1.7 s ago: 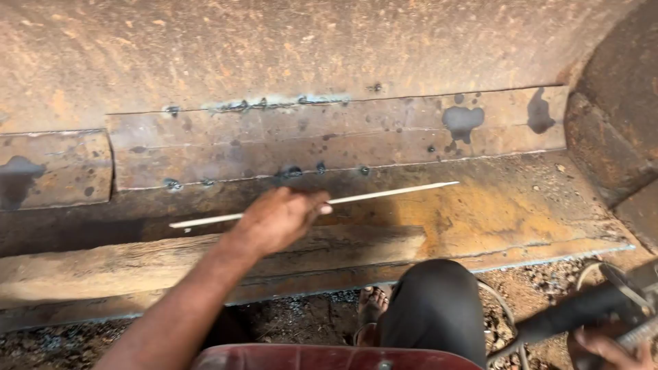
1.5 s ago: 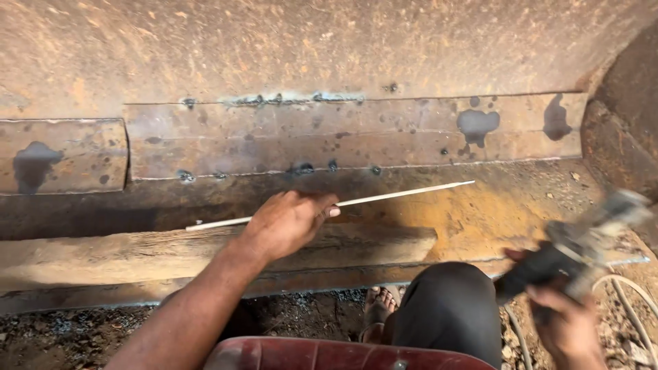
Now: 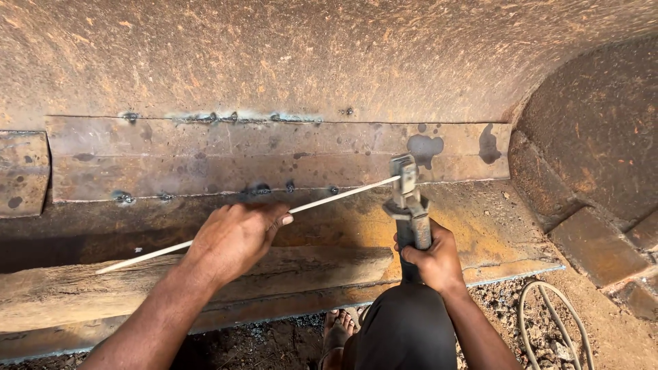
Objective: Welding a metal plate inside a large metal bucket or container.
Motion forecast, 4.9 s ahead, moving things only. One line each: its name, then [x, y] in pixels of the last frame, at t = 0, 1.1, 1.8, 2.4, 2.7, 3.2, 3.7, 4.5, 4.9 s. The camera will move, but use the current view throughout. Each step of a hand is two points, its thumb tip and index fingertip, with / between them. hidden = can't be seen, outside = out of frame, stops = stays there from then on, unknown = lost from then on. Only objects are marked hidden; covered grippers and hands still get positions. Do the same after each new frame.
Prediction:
welding electrode rod: [250, 225] [290, 50] [221, 220] [240, 241] hidden hidden hidden [231, 236] [224, 225]
electrode holder clamp: [409, 214] [409, 98] [296, 235] [291, 236] [311, 233] hidden hidden [295, 239] [296, 239]
red handheld welding shield: hidden [238, 270] [38, 220] [103, 227] [196, 241] [210, 247] [210, 248] [80, 220] [36, 237]
left hand: [270, 229]/[287, 210] [204, 283]/[194, 256] [60, 228]/[89, 244] [119, 242]/[128, 265] [189, 264]/[178, 278] [200, 276]/[183, 295] [201, 279]/[178, 300] [124, 245]/[132, 275] [74, 249]/[89, 268]
right hand: [406, 253]/[401, 234] [406, 143]/[400, 111] [316, 252]/[293, 220] [312, 253]/[287, 217] [308, 251]/[288, 231] [300, 252]/[291, 228] [302, 257]/[289, 225] [312, 257]/[291, 221] [315, 256]/[292, 221]

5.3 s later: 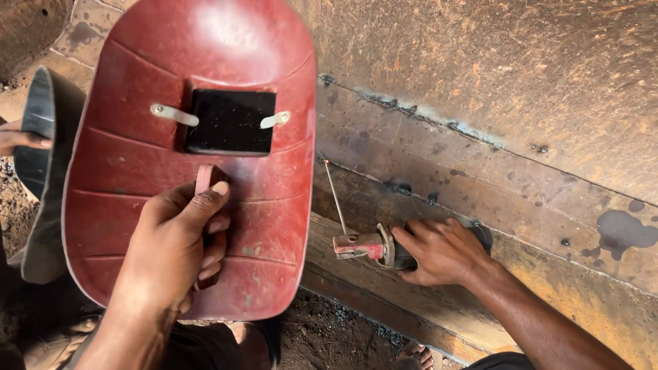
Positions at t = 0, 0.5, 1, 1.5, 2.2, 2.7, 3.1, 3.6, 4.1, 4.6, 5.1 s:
red handheld welding shield: [197, 156] [275, 201] [316, 232] [318, 233] [316, 231] [316, 231] [313, 230] [193, 160] [215, 165] [320, 216] [321, 221]
left hand: [221, 190]/[226, 206] [278, 222]/[270, 246] [316, 258]/[300, 259] [317, 262]/[300, 262] [320, 260]/[301, 259] [319, 261]/[304, 254] [316, 259]/[297, 262] [221, 192]/[225, 209] [232, 197]/[235, 215] [308, 258]/[303, 240] [309, 265]/[305, 244]
right hand: [404, 277]/[397, 229] [406, 278]/[397, 231] [393, 268]/[392, 243] [398, 275]/[398, 245] [400, 271]/[401, 247] [396, 273]/[401, 246] [395, 274]/[397, 245] [409, 281]/[401, 231] [408, 281]/[399, 231] [388, 263]/[394, 235] [403, 264]/[404, 232]

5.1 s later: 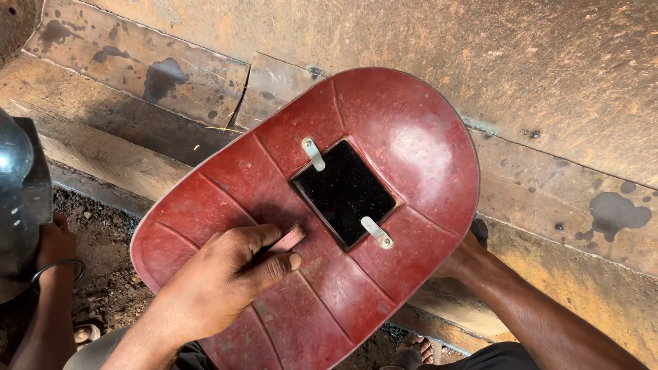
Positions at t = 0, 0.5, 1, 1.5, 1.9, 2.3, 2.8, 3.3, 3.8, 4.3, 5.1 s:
electrode holder clamp: hidden hidden hidden [388, 242] [389, 241] [404, 252] hidden hidden hidden [401, 248] [387, 238]
red handheld welding shield: [306, 219] [307, 221] [307, 219] [199, 163] [192, 159] [281, 196] [315, 221] [312, 219] [313, 220] [277, 195] [194, 159]
left hand: [296, 263]/[293, 242] [300, 264]/[294, 247] [299, 261]/[293, 245] [229, 195]/[232, 214] [217, 189]/[222, 209] [277, 233]/[268, 251] [299, 265]/[298, 237] [297, 264]/[296, 237] [299, 264]/[298, 239] [285, 238]/[279, 233] [217, 192]/[224, 208]
right hand: [393, 257]/[393, 226] [397, 249]/[398, 229] [391, 253]/[391, 231] [401, 273]/[388, 223] [401, 271]/[391, 221] [391, 264]/[379, 217] [374, 251]/[365, 208] [397, 260]/[389, 233] [387, 259]/[377, 227] [396, 265]/[385, 231] [400, 268]/[391, 220]

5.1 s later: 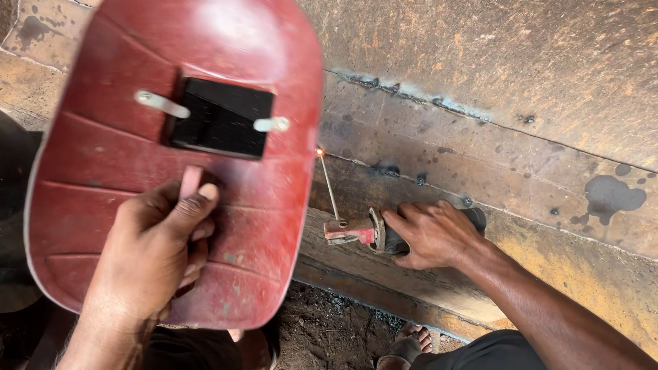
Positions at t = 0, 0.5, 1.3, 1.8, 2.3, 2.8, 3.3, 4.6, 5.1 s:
welding electrode rod: [329, 186] hidden hidden hidden hidden [333, 199] [335, 188] hidden hidden
electrode holder clamp: [385, 231] hidden hidden hidden hidden [390, 231] [396, 230] [401, 242] [403, 244]
red handheld welding shield: [180, 156] [314, 217] [316, 219] [316, 220] [314, 217] [244, 129] [183, 117] [303, 195] [306, 199]
left hand: [205, 191]/[214, 207] [296, 263]/[294, 241] [297, 267]/[298, 237] [299, 267]/[298, 237] [299, 264]/[297, 240] [260, 164]/[234, 173] [208, 138]/[205, 164] [282, 217]/[282, 203] [289, 220]/[288, 207]
right hand: [398, 262]/[388, 212] [401, 262]/[383, 215] [411, 275]/[400, 239] [409, 280]/[398, 241] [401, 260]/[390, 215] [402, 257]/[394, 210] [409, 258]/[400, 211] [413, 260]/[409, 218] [410, 257]/[408, 227]

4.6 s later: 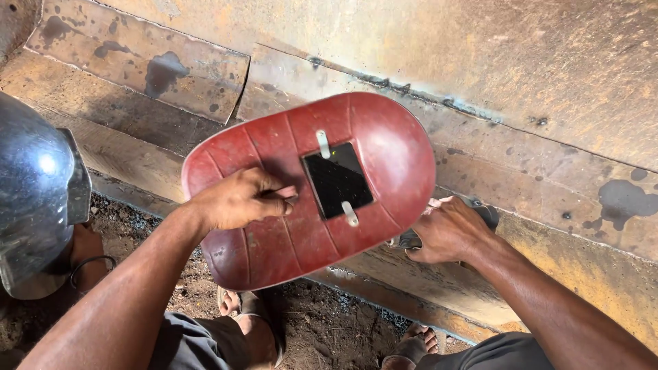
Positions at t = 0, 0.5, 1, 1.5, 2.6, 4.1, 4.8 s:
red handheld welding shield: [308, 189] [312, 194] [310, 191] [263, 135] [317, 189] [308, 177] [258, 129]
left hand: [287, 210]/[289, 197] [294, 213]/[294, 201] [292, 212]/[292, 197] [272, 164]/[257, 181] [302, 210]/[302, 196] [297, 199]/[294, 189] [265, 149]/[257, 169]

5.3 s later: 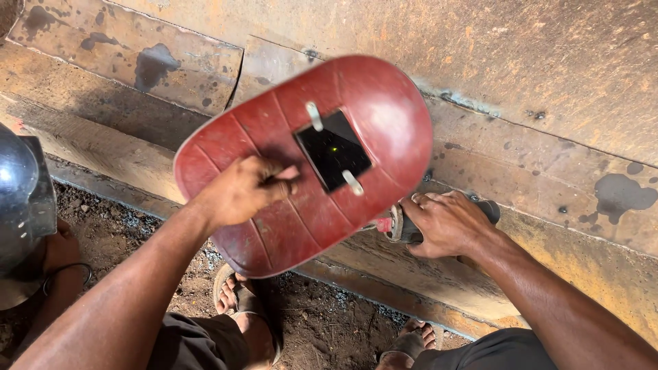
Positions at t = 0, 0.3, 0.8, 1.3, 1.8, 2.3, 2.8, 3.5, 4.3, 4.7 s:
red handheld welding shield: [303, 165] [314, 183] [312, 182] [312, 183] [313, 183] [314, 184] [257, 128] [210, 112] stops
left hand: [290, 188]/[287, 182] [301, 203]/[293, 195] [298, 203]/[291, 195] [299, 204]/[288, 199] [301, 203]/[291, 199] [301, 204]/[293, 197] [268, 157]/[265, 167] [232, 129]/[231, 153] [224, 124]/[225, 141] [227, 124]/[226, 145]
right hand: [414, 251]/[409, 202] [417, 249]/[417, 214] [414, 248]/[420, 218] [414, 249]/[407, 211] [414, 249]/[403, 209] [416, 249]/[408, 210] [415, 248]/[411, 196] [416, 249]/[413, 199] [417, 247]/[415, 195] [416, 246]/[411, 193]

